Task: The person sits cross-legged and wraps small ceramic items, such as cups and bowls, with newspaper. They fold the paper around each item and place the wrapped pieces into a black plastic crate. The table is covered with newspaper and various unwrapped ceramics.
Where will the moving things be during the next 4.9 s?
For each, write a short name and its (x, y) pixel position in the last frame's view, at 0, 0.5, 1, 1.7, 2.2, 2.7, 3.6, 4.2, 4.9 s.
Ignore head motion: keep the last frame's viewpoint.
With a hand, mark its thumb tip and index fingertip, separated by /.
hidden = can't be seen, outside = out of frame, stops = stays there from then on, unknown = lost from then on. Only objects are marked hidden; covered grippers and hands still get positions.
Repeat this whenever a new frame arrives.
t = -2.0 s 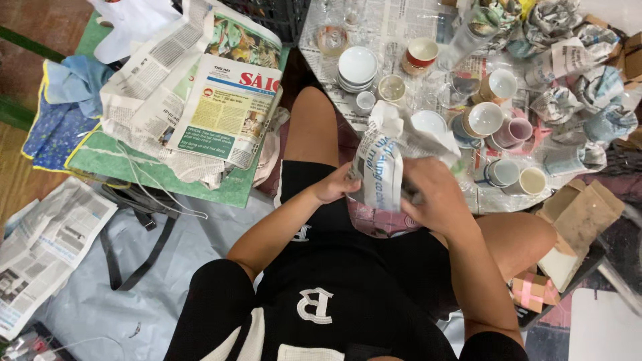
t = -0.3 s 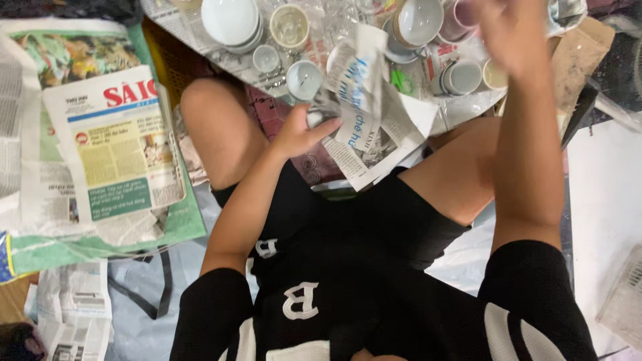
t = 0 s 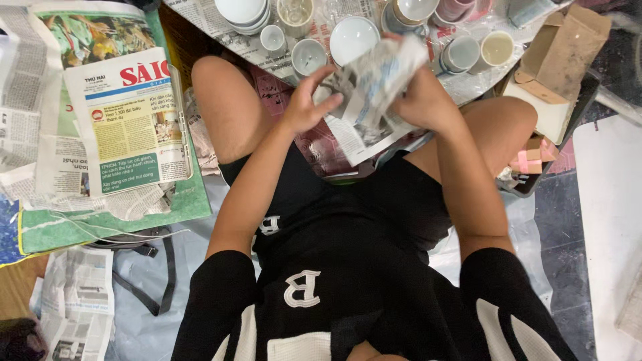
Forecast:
newspaper piece with blue headline: (371, 92) (354, 110) (359, 106) (348, 102) (338, 97) (343, 85) (343, 89) (345, 127) (343, 123)
left hand: (344, 104)/(342, 71) (330, 77)/(329, 74) (333, 84)/(329, 84) (321, 72)/(315, 61) (307, 74)/(311, 63) (315, 78)/(313, 73) (287, 72)/(294, 69) (336, 104)/(334, 96) (350, 101)/(346, 80)
right hand: (382, 96)/(389, 35) (391, 87)/(391, 71) (395, 74)/(400, 65) (388, 93)/(387, 77) (384, 99)/(390, 80) (391, 78)/(379, 73) (383, 93)/(396, 91) (371, 109)/(386, 103) (377, 94)/(379, 83)

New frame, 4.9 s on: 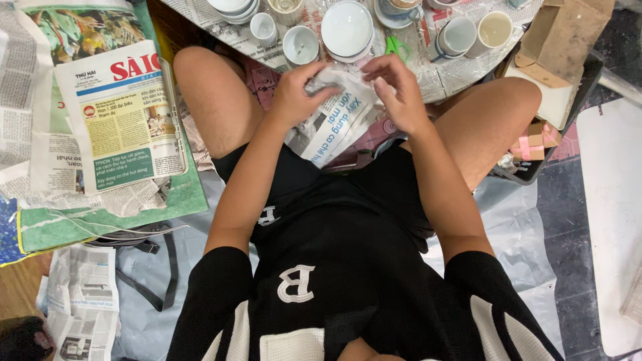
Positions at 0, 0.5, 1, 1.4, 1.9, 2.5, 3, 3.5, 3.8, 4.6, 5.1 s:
newspaper piece with blue headline: (333, 115) (339, 114) (353, 110) (338, 131) (359, 107) (343, 110) (347, 76) (347, 89) (347, 78) (314, 108) (310, 113)
left hand: (339, 92)/(334, 70) (334, 89)/(331, 82) (323, 84)/(324, 80) (343, 93)/(337, 86) (321, 80)/(317, 76) (326, 81)/(312, 86) (320, 68)/(318, 68) (320, 81)/(322, 80) (310, 79)/(326, 77) (305, 94)/(304, 84) (257, 129)/(261, 119)
right hand: (367, 83)/(368, 71) (361, 73)/(369, 68) (379, 66)/(381, 62) (350, 84)/(353, 82) (394, 56)/(395, 53) (367, 89)/(375, 81) (365, 76)/(368, 62) (385, 74)/(377, 72) (377, 65)/(378, 46) (335, 78)/(333, 74) (332, 85)/(320, 75)

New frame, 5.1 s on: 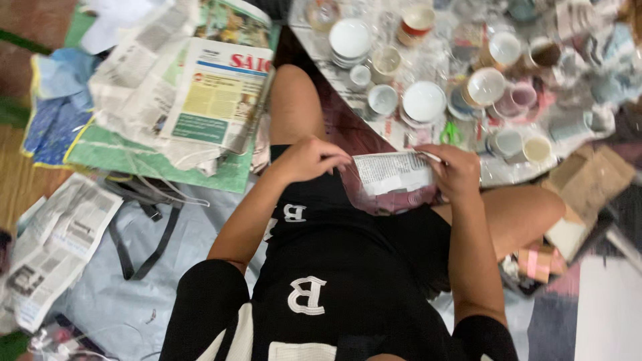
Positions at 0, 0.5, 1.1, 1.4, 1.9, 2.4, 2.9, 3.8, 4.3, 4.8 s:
newspaper piece with blue headline: (393, 171) (401, 147) (401, 167) (405, 160) (399, 169) (404, 177) (402, 161) (397, 161) outside hidden
left hand: (346, 164)/(351, 158) (388, 157)/(393, 149) (382, 150)/(395, 153) (397, 156)/(405, 139) (392, 153)/(395, 149) (395, 173)/(398, 167) (390, 152)/(392, 153) (390, 156)/(392, 149) outside unknown
right hand: (419, 159)/(415, 148) (406, 155)/(414, 146) (414, 164)/(409, 159) (418, 161)/(419, 154) (410, 160)/(414, 159) (407, 164)/(416, 158) (416, 166)/(410, 159) (407, 163)/(407, 155) (362, 140)/(365, 112) (333, 138)/(333, 112)

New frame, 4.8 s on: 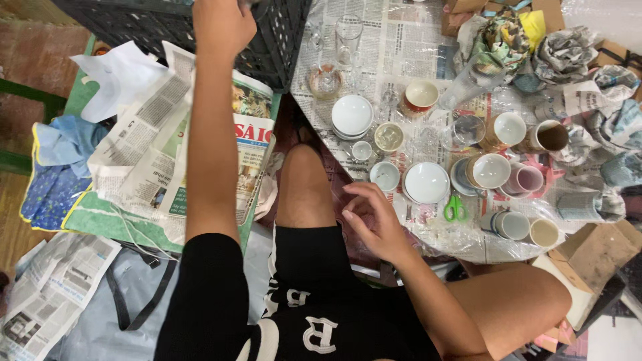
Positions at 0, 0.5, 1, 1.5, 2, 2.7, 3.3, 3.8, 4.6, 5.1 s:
green printed newspaper wrapper: (507, 38) (507, 38) (507, 38) (507, 38) (513, 42) (556, 68) (448, 185) (461, 203) (471, 190) (473, 197)
right hand: (345, 214)/(346, 190) (354, 220)/(356, 195) (435, 192)/(439, 176) (518, 98)/(526, 81) (504, 73)/(509, 62) (558, 99)/(563, 92) (435, 218)/(459, 197) (449, 217)/(450, 206) (476, 205)/(486, 200) (490, 210)/(513, 196)

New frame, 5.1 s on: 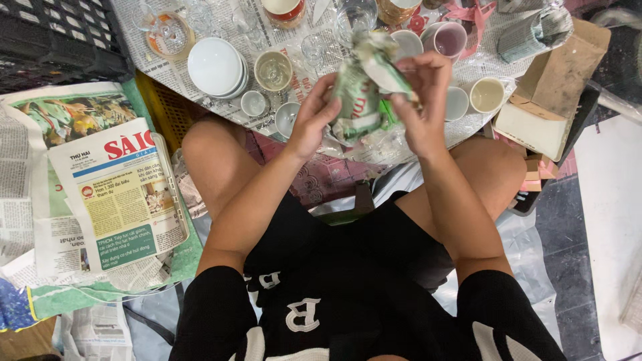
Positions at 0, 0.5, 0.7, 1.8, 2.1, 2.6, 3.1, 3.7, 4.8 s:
green printed newspaper wrapper: (363, 92) (332, 83) (366, 93) (392, 87) (353, 92) (337, 78) (357, 110) (334, 117) (289, 141)
glossy black dish: hidden hidden hidden hidden hidden (331, 77) (325, 89) (317, 105) outside
left hand: (335, 98)/(344, 76) (327, 105)/(344, 87) (351, 137)/(345, 79) (359, 136)/(350, 105) (356, 139)/(335, 82) (296, 95)/(308, 79) (335, 111)/(338, 89) (301, 79)/(307, 71) (304, 129)/(294, 69)
right hand: (395, 94)/(414, 64) (352, 133)/(356, 97) (384, 96)/(377, 72) (407, 95)/(385, 60) (354, 139)/(366, 79) (370, 104)/(371, 99) (366, 111)/(392, 61) (403, 113)/(406, 116) outside

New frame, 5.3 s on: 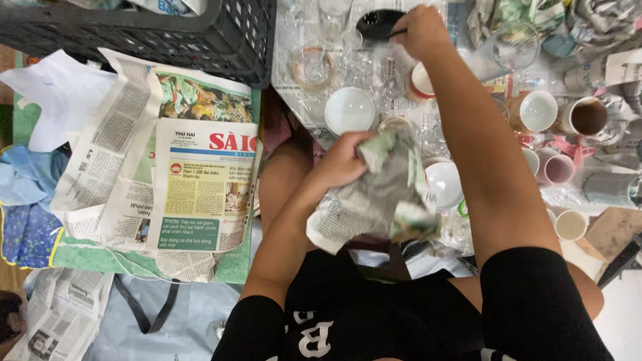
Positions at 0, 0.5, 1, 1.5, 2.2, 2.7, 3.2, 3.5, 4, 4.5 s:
green printed newspaper wrapper: (376, 189) (385, 142) (378, 183) (314, 242) (322, 221) (331, 240) (324, 220) (316, 223) (339, 221) (353, 219)
left hand: (377, 158)/(389, 140) (371, 118)/(360, 98) (354, 141)/(358, 129) (293, 211)/(294, 199) (303, 220)/(299, 209) (323, 239)/(306, 227) (328, 253)/(327, 229) (334, 238)/(335, 223) (341, 247)/(327, 221) (338, 243)/(313, 226)
right hand: (394, 42)/(394, 31) (419, 25)/(418, 20) (422, 197)/(441, 157) (351, 238)/(363, 210) (370, 232)/(380, 204) (367, 249)/(403, 210) (349, 262)/(347, 255) (345, 285)/(332, 272) (359, 252)/(361, 225) (371, 240)/(372, 217)

